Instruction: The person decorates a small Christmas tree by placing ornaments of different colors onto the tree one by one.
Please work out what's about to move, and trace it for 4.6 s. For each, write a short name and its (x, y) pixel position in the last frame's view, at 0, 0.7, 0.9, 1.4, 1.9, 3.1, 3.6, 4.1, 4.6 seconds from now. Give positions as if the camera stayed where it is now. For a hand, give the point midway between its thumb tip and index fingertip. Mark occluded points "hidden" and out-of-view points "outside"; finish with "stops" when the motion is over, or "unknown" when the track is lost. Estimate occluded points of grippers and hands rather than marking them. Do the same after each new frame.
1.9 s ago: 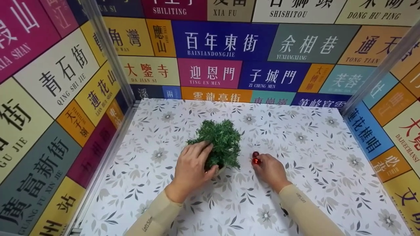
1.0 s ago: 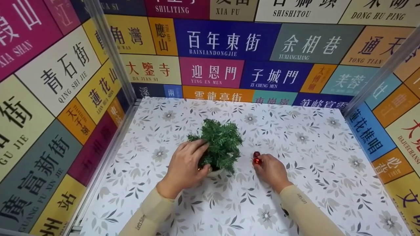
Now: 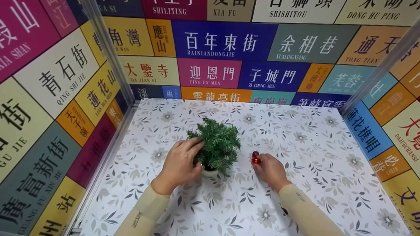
shiny red ball ornament: (256, 160) (256, 160) (256, 160) (256, 159) (253, 161) (239, 164) (231, 166) (229, 168) (226, 174)
left hand: (205, 148) (206, 147) (205, 147) (206, 148) (206, 148) (217, 158) (224, 169) (219, 165) (218, 166)
right hand: (259, 159) (259, 159) (259, 158) (257, 157) (256, 157) (241, 161) (236, 164) (235, 165) (232, 170)

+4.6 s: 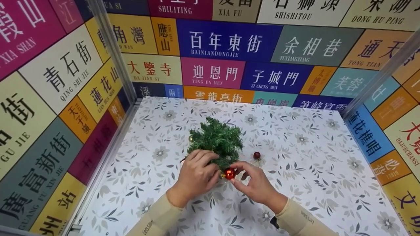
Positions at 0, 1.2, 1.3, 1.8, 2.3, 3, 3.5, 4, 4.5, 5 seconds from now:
shiny red ball ornament: (229, 174) (219, 183) (222, 179) (220, 176) (221, 173) (219, 176) stops
left hand: (221, 166) (222, 166) (222, 165) (224, 158) (224, 156) (225, 156) (226, 155) (225, 157) (224, 159) (219, 150)
right hand: (234, 170) (228, 172) (229, 170) (231, 164) (231, 161) (230, 166) (230, 163) (231, 166) (231, 166) (240, 166)

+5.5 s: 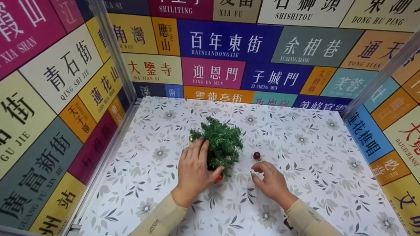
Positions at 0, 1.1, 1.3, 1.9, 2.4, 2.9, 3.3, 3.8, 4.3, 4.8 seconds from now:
left hand: (219, 150) (220, 150) (220, 150) (220, 150) (219, 150) (216, 150) (215, 150) (213, 149) (210, 148) (208, 148)
right hand: (256, 168) (267, 153) (263, 151) stops

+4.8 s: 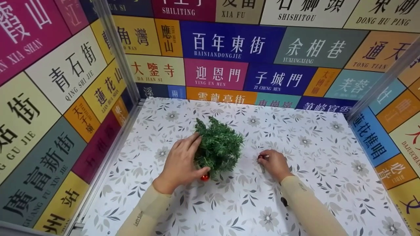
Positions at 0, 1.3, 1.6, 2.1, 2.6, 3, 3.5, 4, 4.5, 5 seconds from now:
dark red ball ornament: (261, 157) (261, 157) (260, 157) (261, 157) (260, 158) (257, 162) (245, 170) (233, 170) (226, 172) (224, 172)
right hand: (263, 154) (263, 154) (263, 154) (262, 154) (262, 156) (259, 160) (248, 168) (236, 168) (230, 170) (228, 170)

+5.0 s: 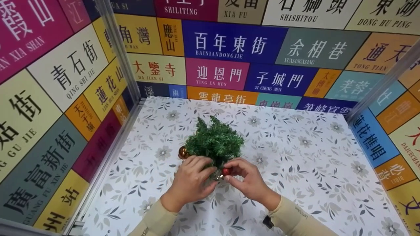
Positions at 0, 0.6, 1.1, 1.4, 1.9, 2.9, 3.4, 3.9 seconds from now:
dark red ball ornament: (226, 172) (226, 172) (225, 176) (220, 178) (213, 187) (212, 182) (212, 180) hidden
left hand: (220, 171) (215, 168) (216, 171) (216, 172) (215, 173) (210, 171) (209, 169) unknown
right hand: (229, 169) (230, 170) (226, 174) (221, 175) (217, 178) (220, 174) (220, 171) unknown

